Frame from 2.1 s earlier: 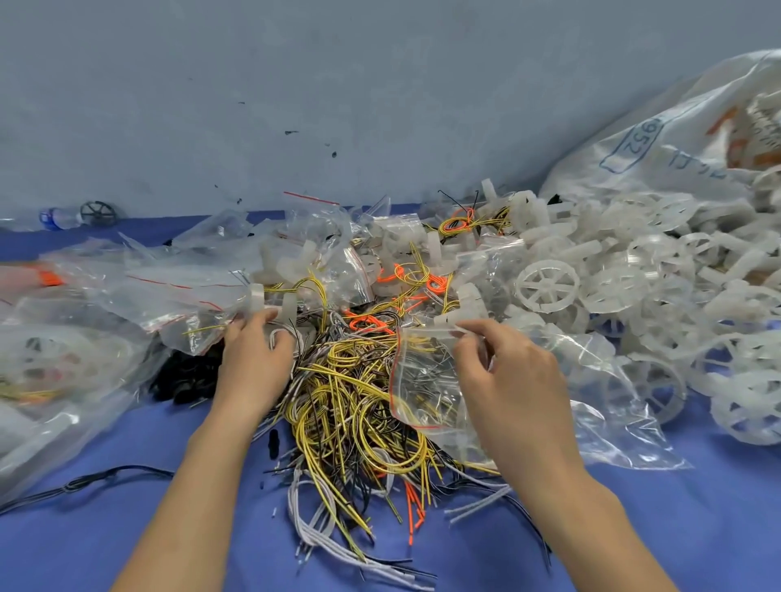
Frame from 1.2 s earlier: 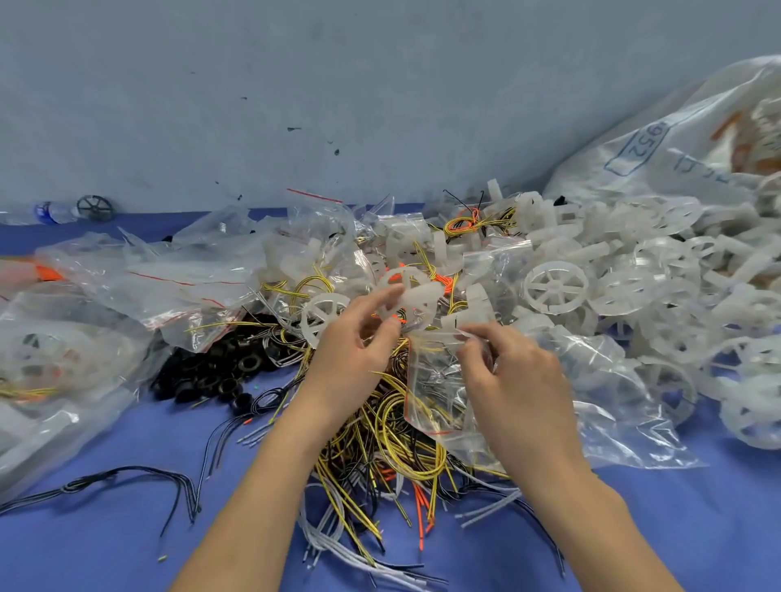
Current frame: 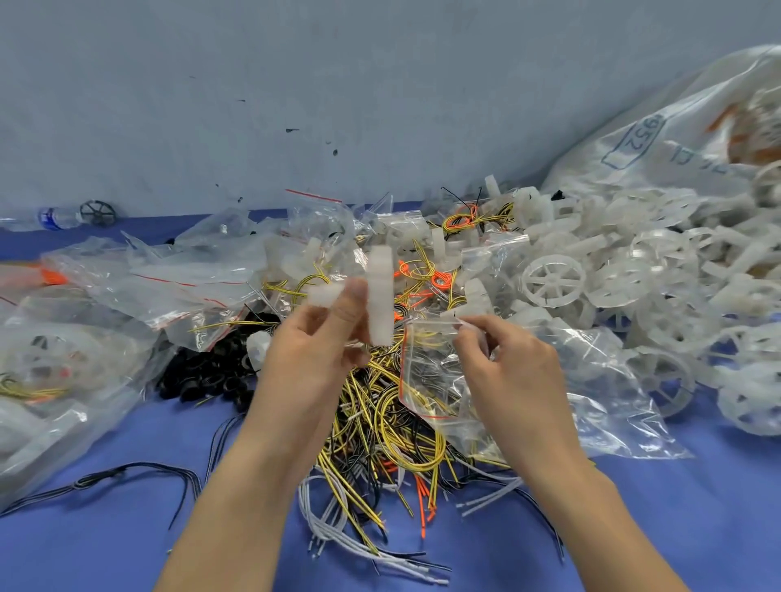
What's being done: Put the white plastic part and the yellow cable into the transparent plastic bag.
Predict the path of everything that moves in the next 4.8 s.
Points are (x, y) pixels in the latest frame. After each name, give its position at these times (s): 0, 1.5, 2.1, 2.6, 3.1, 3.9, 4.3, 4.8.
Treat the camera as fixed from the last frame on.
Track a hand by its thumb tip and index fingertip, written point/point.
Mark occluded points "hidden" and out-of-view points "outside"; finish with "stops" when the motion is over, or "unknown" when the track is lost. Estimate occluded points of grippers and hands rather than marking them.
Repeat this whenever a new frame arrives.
transparent zip bag with red seal: (567, 391) (543, 349) (573, 383) (479, 389) (481, 388) (572, 404) (563, 398) (549, 391)
white plastic wheel: (372, 297) hidden (592, 407) hidden hidden hidden (566, 431) (608, 425)
white plastic wheel: (259, 350) (259, 350) (259, 350) (267, 347) (263, 349) (418, 375) (459, 377) (517, 380)
right hand: (470, 329)/(450, 330) (431, 348)/(407, 338) (470, 319)/(466, 354) (479, 318)/(462, 346) (489, 320)/(467, 341) (466, 327)/(448, 331) (426, 352)/(411, 330) (425, 355)/(409, 339)

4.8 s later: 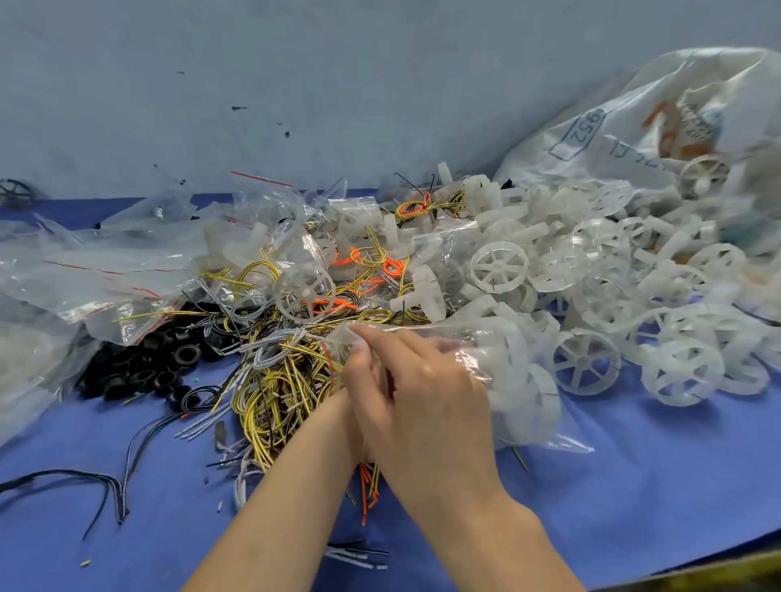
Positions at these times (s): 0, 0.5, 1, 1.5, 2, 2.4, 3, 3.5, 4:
transparent zip bag with red seal: (482, 372) (502, 375) (515, 377) (445, 388) (432, 385) (439, 383) (445, 381) (444, 382) (495, 382)
white plastic wheel: (443, 361) (503, 362) hidden hidden hidden hidden hidden hidden (501, 361)
coiled yellow cable: hidden hidden (370, 250) (370, 250) (370, 250) (379, 245) (356, 178) (223, 233) (360, 424)
right hand: (358, 339)/(345, 324) (392, 331)/(374, 323) (426, 310)/(420, 347) (429, 304)/(416, 331) (418, 309)/(405, 344) (429, 314)/(439, 353) (435, 312)/(445, 356) (438, 304)/(441, 348) (367, 340)/(351, 334)

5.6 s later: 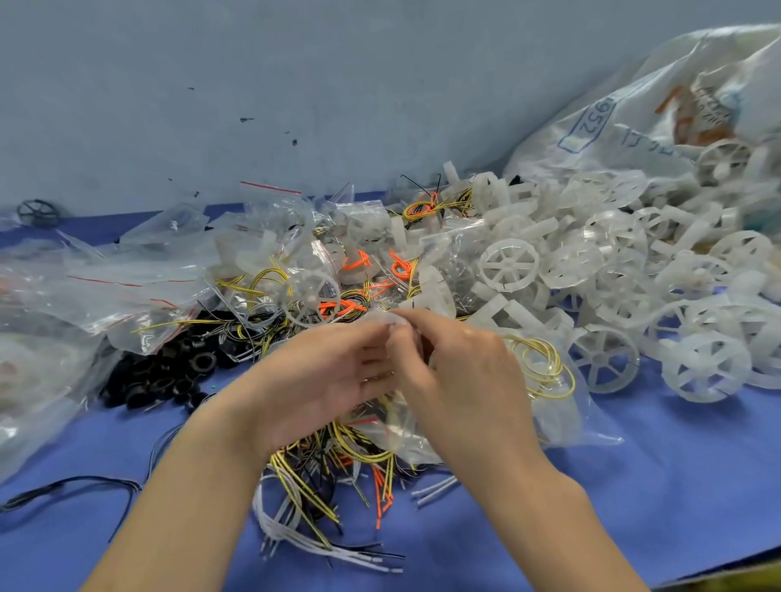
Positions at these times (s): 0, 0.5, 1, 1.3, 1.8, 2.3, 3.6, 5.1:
transparent zip bag with red seal: (525, 385) (440, 380) (437, 372) (432, 372) (504, 381) (503, 381) (518, 379) (484, 340)
coiled yellow cable: (541, 366) (558, 373) (563, 384) (562, 384) (529, 375) (531, 375) (543, 376) hidden
coiled white cable: (281, 355) (281, 355) (284, 355) (267, 318) (316, 385) hidden (521, 372) hidden
left hand: (390, 328)/(410, 342) (221, 311)/(248, 314) (275, 357)/(278, 343) (248, 320)/(255, 316) (294, 365)/(322, 353) (400, 364)/(419, 364) (339, 320)/(371, 329) (389, 349)/(383, 351)
right hand: (398, 325)/(381, 324) (444, 299)/(434, 326) (453, 295)/(430, 301) (450, 296)/(429, 306) (389, 335)/(385, 346) (374, 351)/(363, 337) (408, 315)/(388, 315) (532, 255)/(494, 247)

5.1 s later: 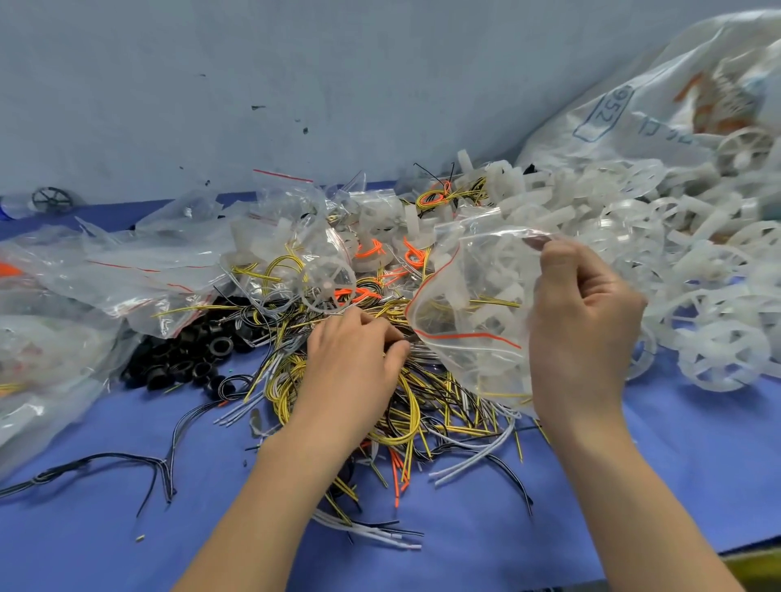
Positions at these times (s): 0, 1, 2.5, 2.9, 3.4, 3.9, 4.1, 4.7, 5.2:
transparent zip bag with red seal: (506, 323) (484, 344) (531, 369) (529, 366) (531, 368) (526, 354) (515, 353) (484, 365) (486, 368)
coiled yellow cable: hidden hidden (557, 366) (561, 363) (551, 362) (557, 356) (541, 352) (533, 363) (534, 365)
coiled black cable: (397, 345) (311, 340) hidden (517, 351) hidden hidden hidden (446, 339) (448, 342)
left hand: (406, 335)/(400, 336) (322, 311)/(350, 326) unknown
right hand: (556, 239)/(519, 230) (506, 258)/(471, 253) (395, 332)/(383, 311) (395, 327)/(379, 306) (400, 315)/(382, 295) (463, 253)/(441, 233) (430, 273)/(413, 245) (355, 346)/(344, 311) (353, 344)/(341, 313)

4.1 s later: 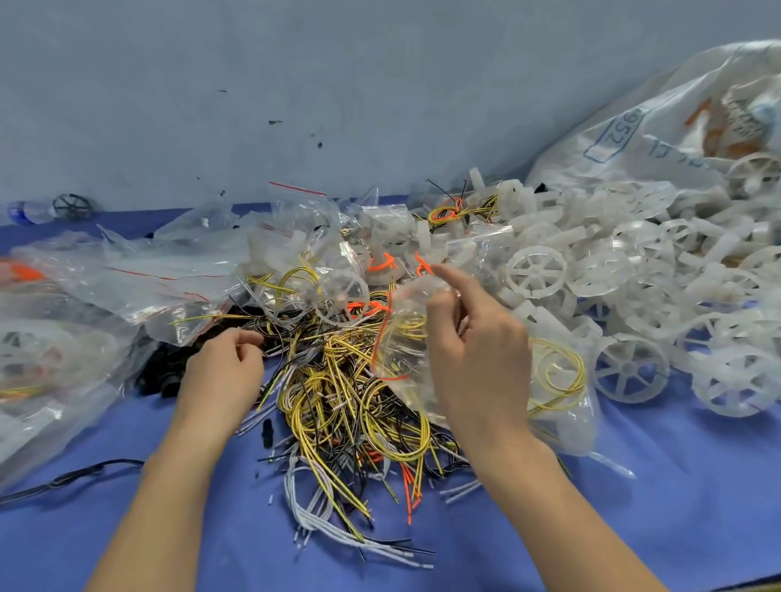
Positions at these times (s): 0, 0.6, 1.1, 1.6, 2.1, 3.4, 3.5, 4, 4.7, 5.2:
transparent zip bag with red seal: (531, 372) (499, 383) (501, 387) (531, 373) (501, 387) (531, 390) (533, 387) (526, 380) (484, 387) (482, 386)
coiled yellow cable: (556, 372) (548, 383) (549, 385) (560, 381) (549, 388) (561, 386) (561, 387) (563, 384) (572, 374) (573, 368)
black rubber rings: hidden hidden hidden (181, 374) (182, 370) hidden hidden hidden (480, 414) (488, 413)
left hand: (243, 347)/(262, 341) (248, 348)/(262, 343) (234, 359)/(237, 347) (226, 371)/(217, 361) (218, 372)/(211, 366) (424, 380)/(441, 399) (436, 376)/(455, 401) (337, 292)/(357, 299) (342, 250)/(362, 254) (345, 265)/(336, 246)
right hand: (447, 291)/(430, 263) (372, 360)/(361, 325) (370, 358)/(358, 327) (443, 307)/(425, 287) (371, 365)/(359, 344) (409, 337)/(403, 296) (414, 335)/(404, 293) (453, 322)/(438, 304) (477, 323)/(460, 314) (479, 319)/(460, 310)

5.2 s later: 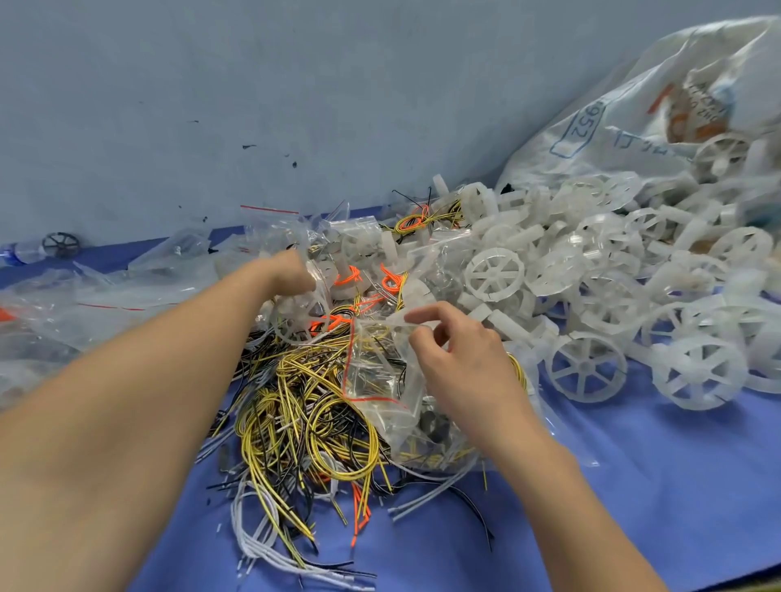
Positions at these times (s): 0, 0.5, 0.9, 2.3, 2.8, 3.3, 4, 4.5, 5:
transparent zip bag with red seal: (427, 397) (423, 392) (429, 395) (492, 388) (496, 390) (427, 410) (423, 432) (401, 325) (360, 393)
coiled yellow cable: (516, 372) (518, 374) (511, 376) (515, 385) (510, 386) (484, 447) (485, 463) (404, 431) (354, 498)
black rubber rings: (433, 425) (430, 420) (428, 422) hidden hidden (426, 422) (410, 463) (412, 393) (362, 424)
small clear packet of parts: (315, 269) (279, 193) (303, 294) hidden hidden (416, 398) (413, 426) (401, 319) (360, 368)
left hand: (304, 282)/(298, 263) (267, 174)/(263, 192) (285, 271)/(311, 276) unknown
right hand: (420, 329)/(403, 321) (421, 318)/(404, 309) (416, 314)/(397, 304) (369, 300)/(343, 273) (349, 308)/(314, 291) (383, 302)/(378, 318) (344, 364)/(384, 398) (433, 185)/(411, 217) (427, 223)/(392, 246)

